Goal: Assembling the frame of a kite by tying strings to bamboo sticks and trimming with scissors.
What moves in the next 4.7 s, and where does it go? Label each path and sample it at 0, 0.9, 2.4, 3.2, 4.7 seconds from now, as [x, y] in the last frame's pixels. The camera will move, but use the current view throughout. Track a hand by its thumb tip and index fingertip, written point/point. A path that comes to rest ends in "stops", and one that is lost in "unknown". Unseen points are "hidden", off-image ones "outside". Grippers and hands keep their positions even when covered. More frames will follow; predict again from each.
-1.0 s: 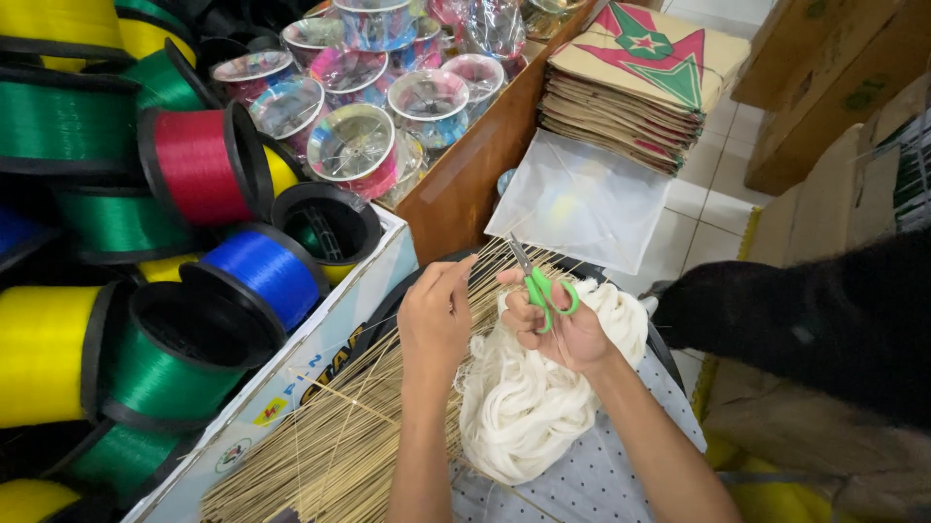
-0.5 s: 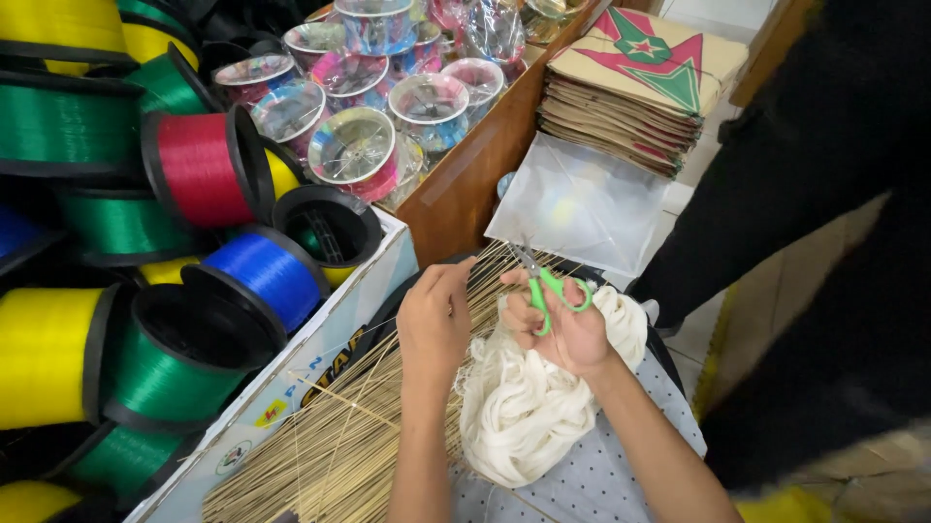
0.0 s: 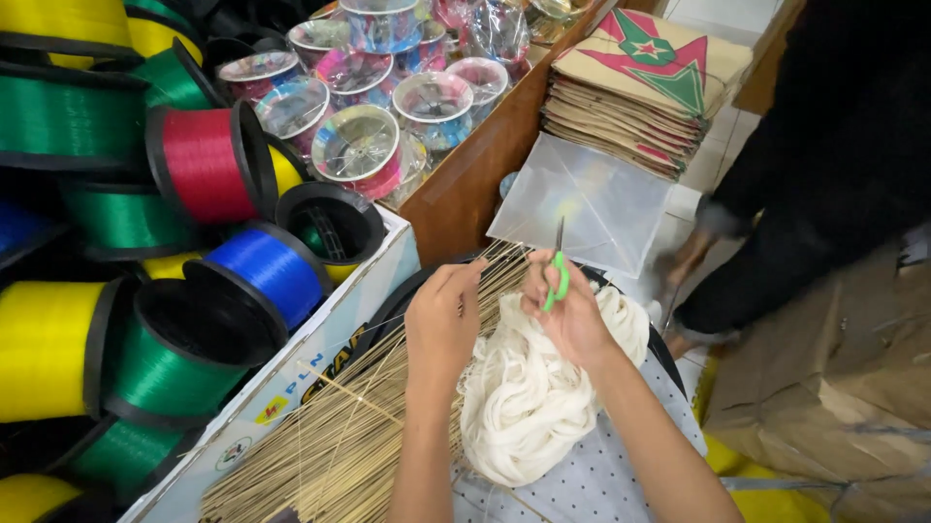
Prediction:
green-handled scissors: [557, 269] [631, 259] [593, 272] [550, 322] [551, 340]
bamboo kite frame with string: [393, 420] [516, 409] [532, 359] [536, 364] [522, 385]
left hand: [469, 281]/[483, 262] [495, 300]/[509, 302] [318, 332]/[333, 345] [515, 320]/[516, 308] [484, 342]/[486, 336]
right hand: [550, 270]/[534, 260] [612, 242]/[627, 253] [566, 295]/[569, 270] [548, 339]/[556, 345] [507, 326]/[507, 326]

